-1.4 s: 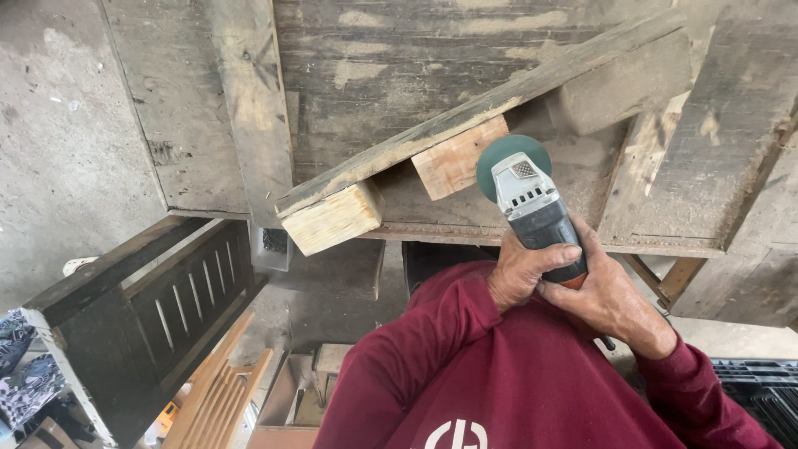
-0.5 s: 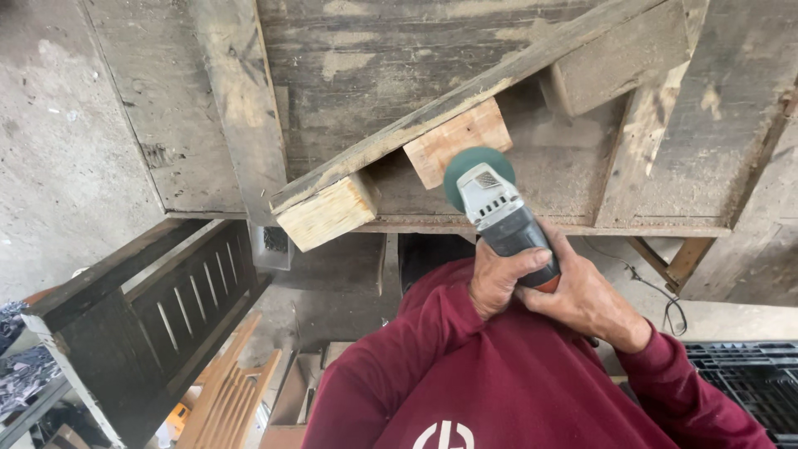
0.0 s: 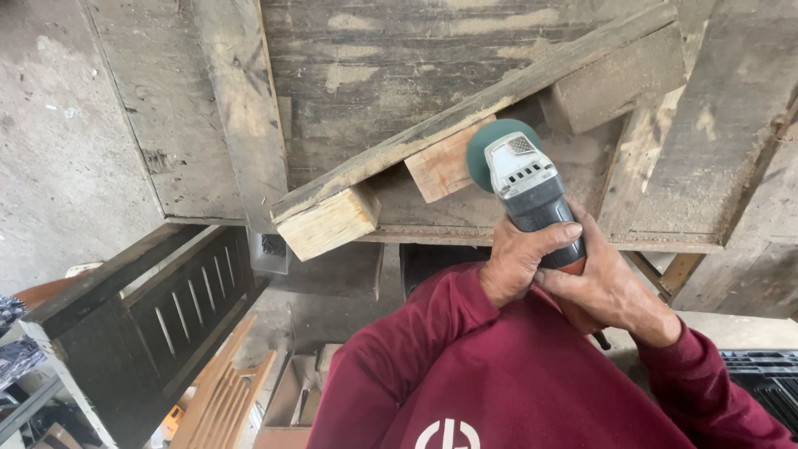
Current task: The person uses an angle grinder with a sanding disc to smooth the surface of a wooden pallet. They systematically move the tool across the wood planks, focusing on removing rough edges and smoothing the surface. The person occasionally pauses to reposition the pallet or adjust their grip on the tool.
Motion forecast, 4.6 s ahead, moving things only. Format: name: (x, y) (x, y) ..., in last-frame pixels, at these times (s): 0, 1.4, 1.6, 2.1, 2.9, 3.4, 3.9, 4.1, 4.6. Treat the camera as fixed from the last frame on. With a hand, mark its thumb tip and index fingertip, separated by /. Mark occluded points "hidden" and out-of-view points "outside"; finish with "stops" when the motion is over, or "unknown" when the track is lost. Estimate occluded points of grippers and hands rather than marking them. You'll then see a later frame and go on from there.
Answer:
angle grinder with green sanding disc: (532, 200) (510, 200) (493, 218) (469, 212) (498, 209) (480, 213) (501, 179) (541, 159) (630, 127)
left hand: (571, 234)/(563, 213) (549, 242)/(543, 223) (532, 242)/(525, 222) (507, 251)/(505, 234) (534, 243)/(529, 223) (518, 248)/(513, 223) (536, 207)/(532, 192) (578, 188)/(574, 173) (677, 157)/(666, 139)
right hand: (541, 280)/(563, 205) (521, 284)/(540, 214) (507, 291)/(529, 213) (489, 293)/(509, 220) (505, 288)/(528, 210) (499, 292)/(513, 203) (520, 252)/(531, 163) (558, 233)/(575, 144) (640, 205)/(662, 122)

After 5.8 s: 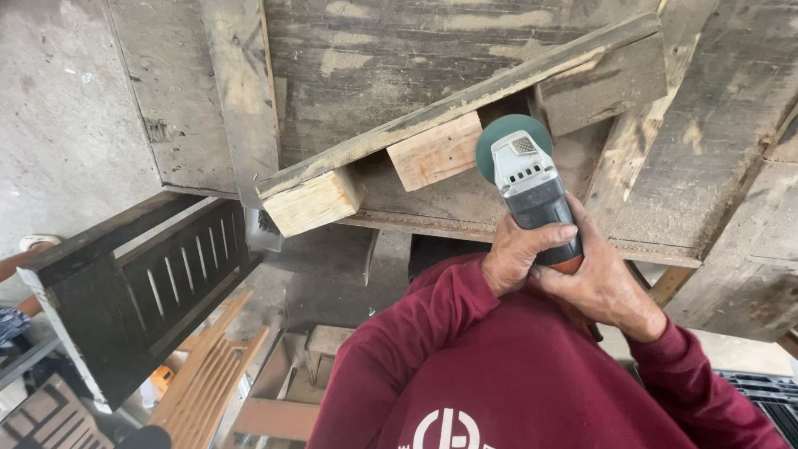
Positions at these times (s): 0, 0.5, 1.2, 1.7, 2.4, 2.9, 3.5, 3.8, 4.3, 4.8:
angle grinder with green sanding disc: (535, 197) (471, 253) (519, 229) (549, 219) (610, 192) (683, 170) (666, 167) (680, 170) (653, 181) (621, 160)
left hand: (568, 236)/(565, 215) (501, 292)/(500, 267) (550, 262)/(547, 237) (581, 258)/(577, 226) (646, 231)/(637, 209) (724, 206)/(717, 183) (712, 202)/(697, 178) (727, 205)/(716, 178) (697, 206)/(687, 183) (657, 193)/(648, 176)
right hand: (535, 273)/(557, 194) (479, 323)/(505, 245) (525, 293)/(546, 221) (548, 290)/(581, 211) (612, 262)/(635, 196) (675, 238)/(715, 171) (668, 238)/(690, 166) (672, 242)/(700, 173) (644, 247)/(675, 177) (617, 232)/(641, 167)

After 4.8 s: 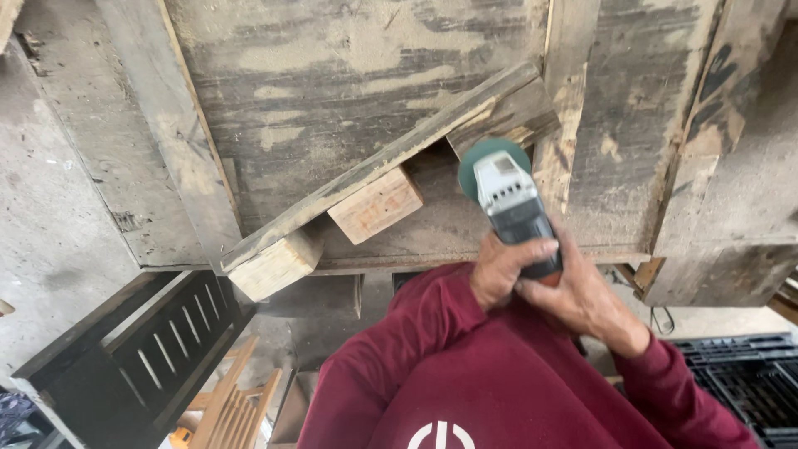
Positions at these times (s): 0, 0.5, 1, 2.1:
angle grinder with green sanding disc: (516, 213) (497, 202) (495, 210) (526, 182)
left hand: (548, 245)/(544, 225) (534, 240)/(532, 223) (526, 231)/(524, 211) (563, 210)/(558, 192)
right hand: (521, 286)/(540, 213) (509, 282)/(531, 211) (500, 275)/(521, 199) (538, 257)/(562, 170)

